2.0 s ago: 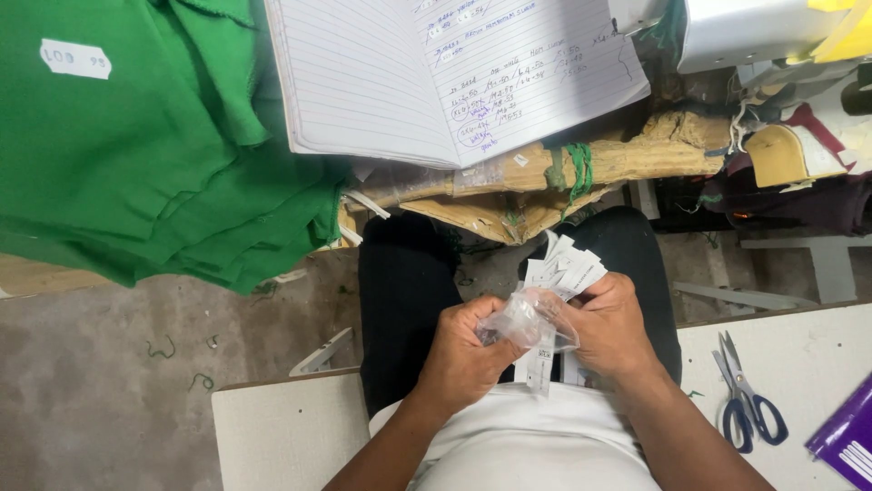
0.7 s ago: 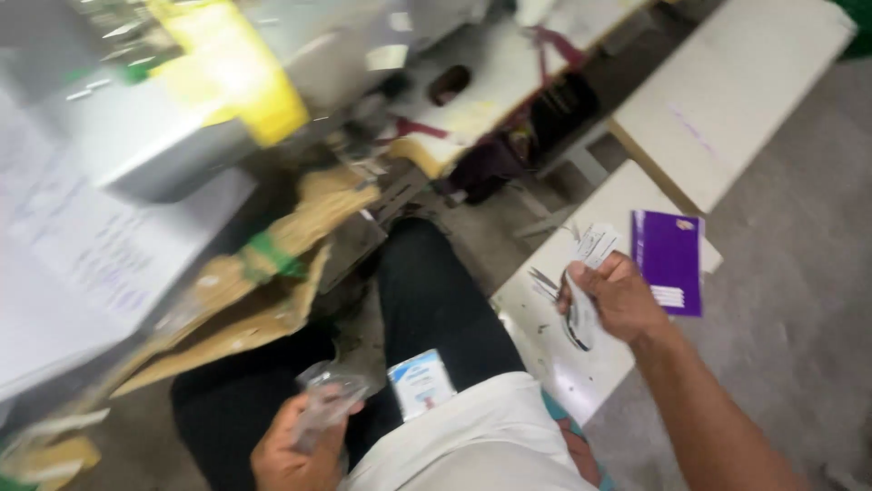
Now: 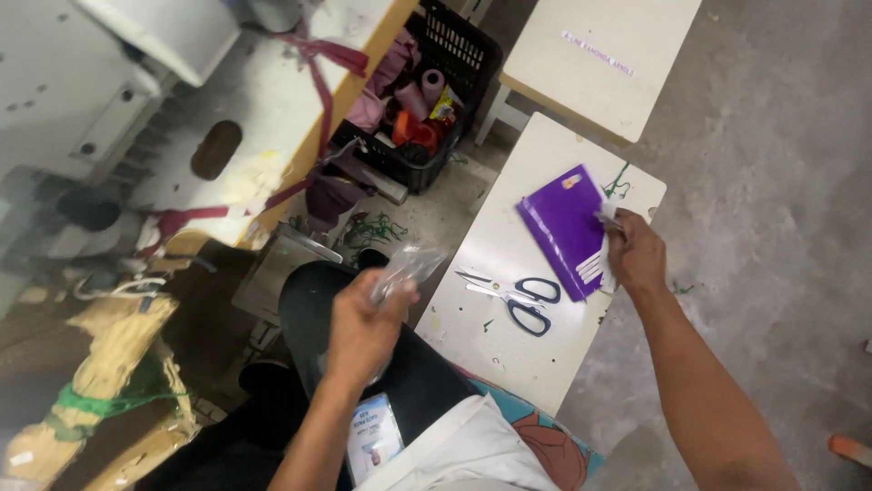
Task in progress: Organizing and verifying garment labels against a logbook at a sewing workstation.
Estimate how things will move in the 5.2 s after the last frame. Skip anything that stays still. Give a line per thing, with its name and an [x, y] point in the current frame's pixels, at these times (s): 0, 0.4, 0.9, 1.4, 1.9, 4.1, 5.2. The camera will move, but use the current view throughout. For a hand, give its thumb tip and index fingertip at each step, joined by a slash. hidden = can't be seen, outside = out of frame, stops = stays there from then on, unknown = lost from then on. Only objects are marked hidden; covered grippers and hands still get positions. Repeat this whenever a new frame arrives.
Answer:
bundle of white garment labels: [608, 240] [615, 255] [604, 284] [681, 250] [537, 305] hidden hidden
clear plastic bag: [401, 276] [493, 232] [538, 267] [428, 301] [410, 311] hidden [426, 237]
small dark purple notebook: [567, 229] [552, 257] [551, 288] [558, 287] [547, 306] hidden hidden
left hand: [412, 288]/[410, 283] [509, 254]/[491, 244] [514, 278]/[508, 249] [467, 307]/[495, 302] [462, 317]/[479, 318] unknown
right hand: [613, 228]/[611, 227] [609, 247]/[629, 268] [605, 271]/[615, 287] [668, 253]/[667, 248] [528, 294]/[530, 281] unknown

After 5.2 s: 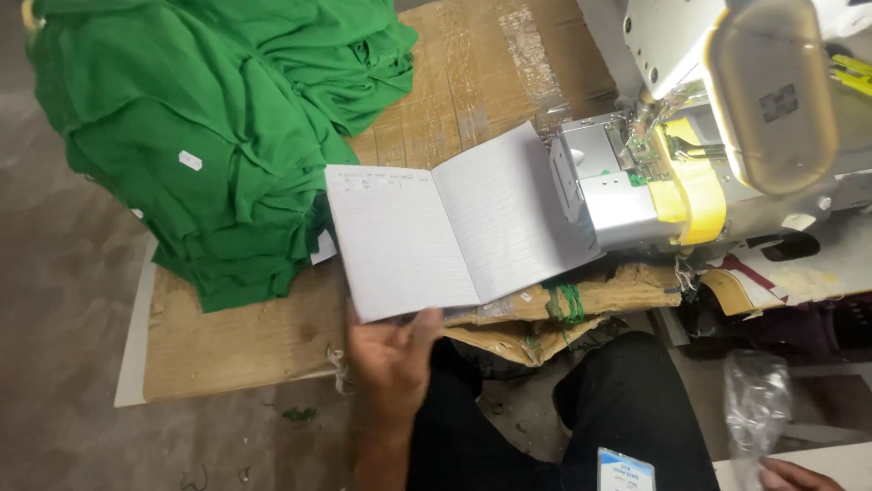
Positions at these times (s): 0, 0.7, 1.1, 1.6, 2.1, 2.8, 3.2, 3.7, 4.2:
clear plastic bag: [753, 409] [628, 391] [751, 433] outside outside outside outside outside outside
bright pink notebook: [456, 229] [455, 219] [451, 241] [472, 263] stops
left hand: [434, 313]/[417, 314] [397, 247]/[399, 209] [438, 328]/[430, 243] unknown
right hand: [750, 472]/[747, 454] [655, 445]/[655, 423] outside/[777, 484] outside outside outside outside outside outside

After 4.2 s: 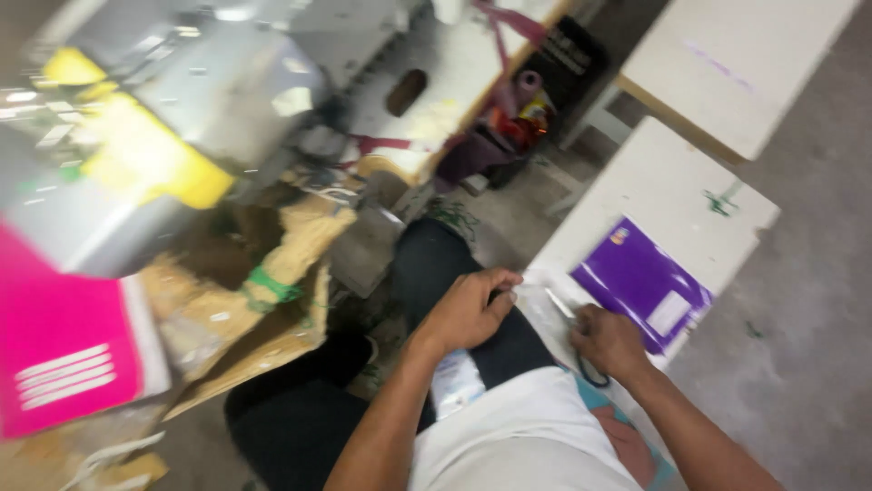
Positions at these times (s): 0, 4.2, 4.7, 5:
dark-handled scissors: [578, 336] hidden hidden [551, 324]
left hand: [506, 296]/[518, 281] outside outside [143, 427]/outside

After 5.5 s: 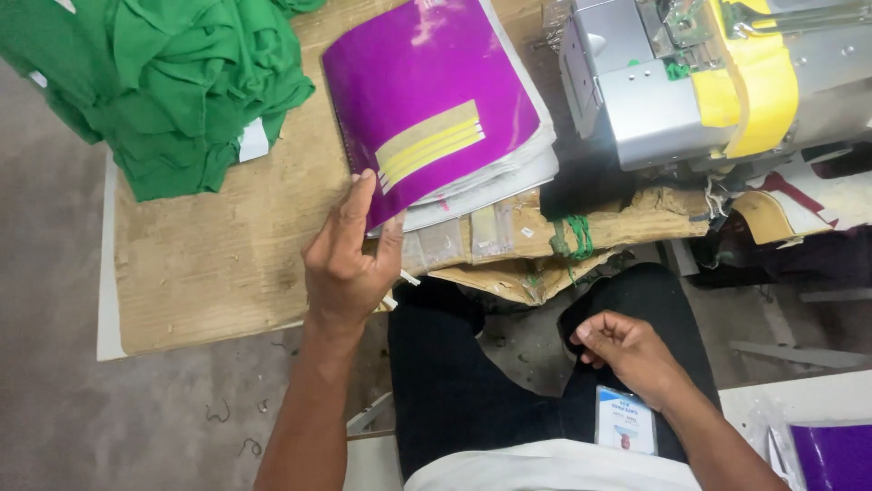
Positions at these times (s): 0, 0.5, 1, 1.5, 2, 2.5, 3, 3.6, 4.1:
large magenta spiral logbook: [436, 112] [433, 115] [436, 100] [433, 103] [366, 96] [369, 94] [416, 100] [433, 87] [430, 89]
pink plastic comb: hidden [357, 107] [357, 107] [357, 107] [357, 107] [348, 70] [693, 315] outside hidden
left hand: [395, 212]/[368, 178] [408, 229]/[359, 200] [432, 222]/[399, 132] [412, 221]/[360, 138] [286, 188]/[288, 179] [313, 189]/[306, 195] [407, 230]/[367, 164] [448, 200]/[428, 129] [405, 149]/[405, 135]
right hand: [582, 332]/[579, 342] [586, 331]/[580, 339] [587, 323]/[580, 330] [594, 311]/[583, 318] [536, 320]/[532, 316] [368, 146]/[372, 125] [758, 383]/[742, 366] outside outside

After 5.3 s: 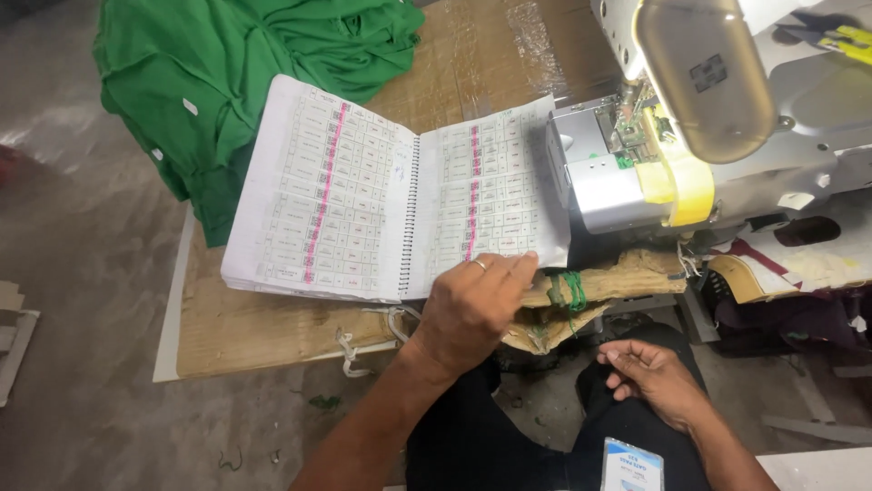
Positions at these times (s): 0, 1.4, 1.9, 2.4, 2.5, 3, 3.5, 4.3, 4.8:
left hand: [539, 271]/[533, 259] [528, 289]/[537, 285] [511, 264]/[506, 265] [399, 229]/[401, 229] [328, 223]/[320, 229] [531, 310]/[526, 268] [465, 235]/[458, 257] [487, 287]/[484, 287] [550, 301]/[537, 309]
right hand: [611, 357]/[599, 352] [617, 350]/[602, 346] [627, 348]/[609, 344] [628, 347]/[611, 343] [629, 347]/[611, 343] [623, 345]/[607, 341] [627, 345]/[609, 342] stops

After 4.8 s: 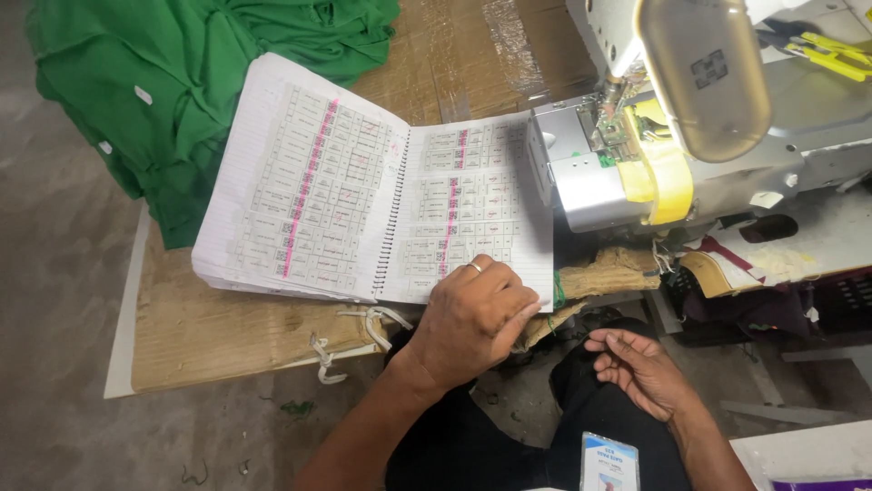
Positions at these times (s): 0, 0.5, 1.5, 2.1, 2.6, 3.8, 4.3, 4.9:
large magenta spiral logbook: [391, 207] [393, 207] [398, 212] [399, 219] [383, 256] stops
left hand: [534, 299]/[522, 308] [439, 254]/[431, 261] [221, 243]/[195, 253] [264, 247]/[241, 260] [250, 328]/[185, 302] [432, 230]/[419, 182] unknown
right hand: [608, 340]/[590, 336] [608, 340]/[590, 335] [607, 339]/[590, 336] [527, 294]/[575, 251] [527, 248]/[573, 300] [570, 377]/[567, 353] [577, 325]/[587, 335] [584, 328]/[583, 321]

